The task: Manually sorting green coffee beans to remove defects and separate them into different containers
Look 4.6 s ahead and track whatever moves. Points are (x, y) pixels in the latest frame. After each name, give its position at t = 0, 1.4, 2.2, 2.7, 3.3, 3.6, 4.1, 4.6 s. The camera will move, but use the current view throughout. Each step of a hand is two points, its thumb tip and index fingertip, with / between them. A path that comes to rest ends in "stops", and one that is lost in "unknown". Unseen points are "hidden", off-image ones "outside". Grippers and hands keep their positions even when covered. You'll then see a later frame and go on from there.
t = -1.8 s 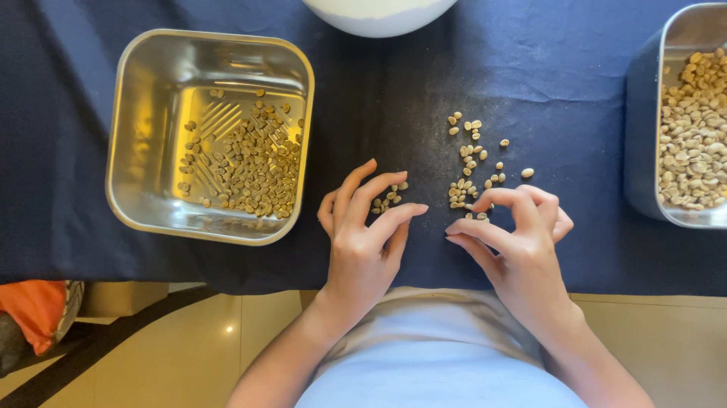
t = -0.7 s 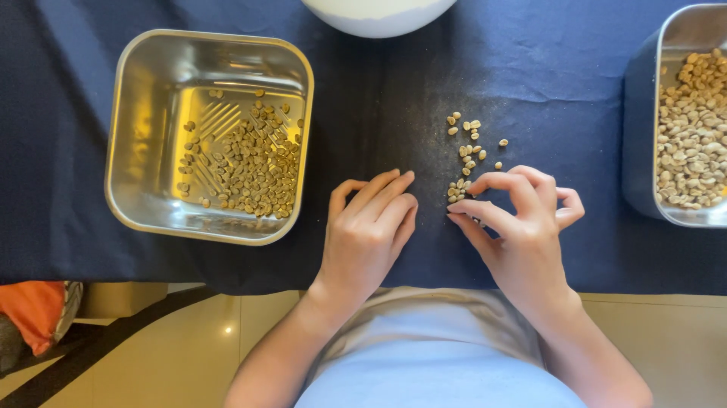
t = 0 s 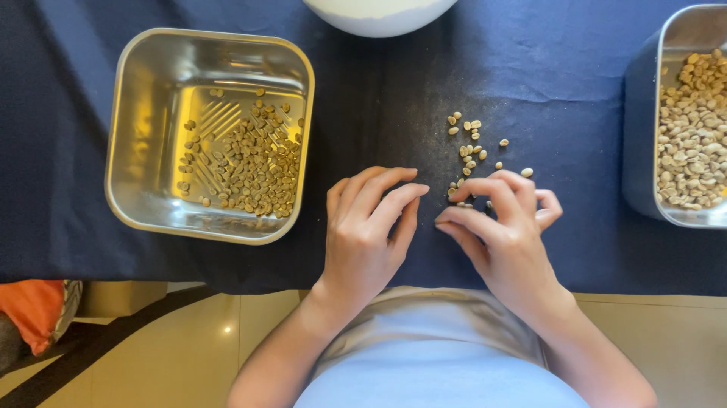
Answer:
green coffee bean: hidden hidden (455, 205) (448, 211) (446, 204) (441, 209) stops
left hand: (412, 195)/(421, 190) (412, 196)/(421, 190) (420, 201)/(416, 210) (406, 196)/(413, 197) stops
right hand: (445, 217)/(444, 218) (439, 214)/(439, 219) (464, 201)/(460, 199) (452, 205)/(457, 208) (459, 203)/(458, 203) (447, 203)/(449, 207) stops

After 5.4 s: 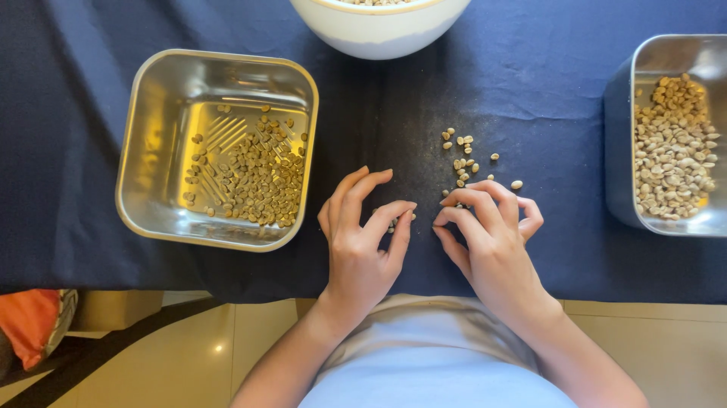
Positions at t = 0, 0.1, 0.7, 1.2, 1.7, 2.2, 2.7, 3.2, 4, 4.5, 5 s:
green coffee bean: hidden hidden hidden hidden hidden (458, 186) (431, 224) (431, 233) stops
left hand: (405, 210)/(413, 207) (405, 210)/(413, 208) (403, 208)/(412, 207) (441, 232)/(434, 236) (417, 212)/(420, 214) (408, 216)/(412, 219) (408, 215)/(419, 204) (405, 216)/(421, 211) (438, 236)/(434, 230) (437, 235)/(432, 222) (437, 231)/(429, 235)
right hand: (439, 224)/(442, 225) (438, 224)/(441, 225) (472, 218)/(471, 224) (474, 213)/(472, 218) (475, 214)/(467, 216) (473, 193)/(461, 189) (439, 218)/(438, 223) (479, 219)/(472, 222) (490, 217)/(477, 218) stops

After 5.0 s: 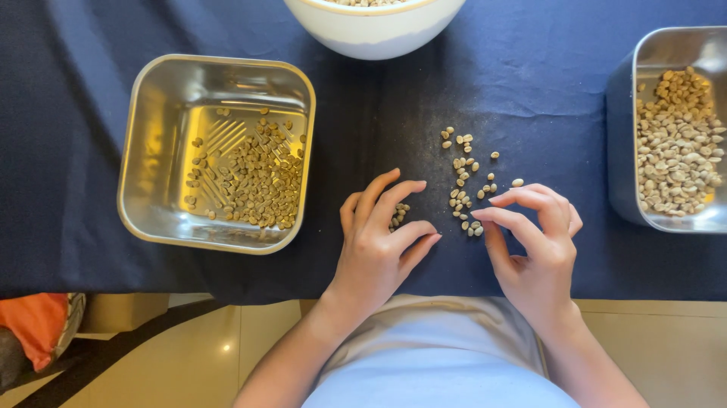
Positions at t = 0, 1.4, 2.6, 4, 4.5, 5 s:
left hand: (438, 229)/(430, 234) (408, 214)/(413, 202) (437, 228)/(433, 226) (425, 224)/(425, 224) (440, 240)/(431, 236) (435, 234)/(429, 238)
right hand: (492, 215)/(479, 216) (448, 235)/(448, 241) (489, 222)/(485, 221) (450, 236)/(456, 239) (448, 231)/(447, 232) (451, 239)/(451, 244)

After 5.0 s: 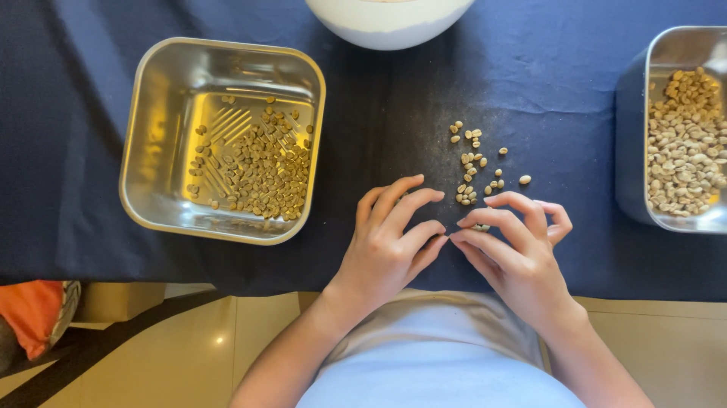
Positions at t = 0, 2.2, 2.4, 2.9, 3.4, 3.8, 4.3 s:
green coffee bean: hidden (475, 228) (475, 228) (475, 228) (463, 238) (458, 245) hidden
left hand: (443, 229)/(437, 233) (441, 220)/(437, 221) (463, 238)/(453, 241) (451, 217)/(453, 215) (431, 202)/(430, 203) (417, 209)/(436, 207) (439, 207)/(454, 195)

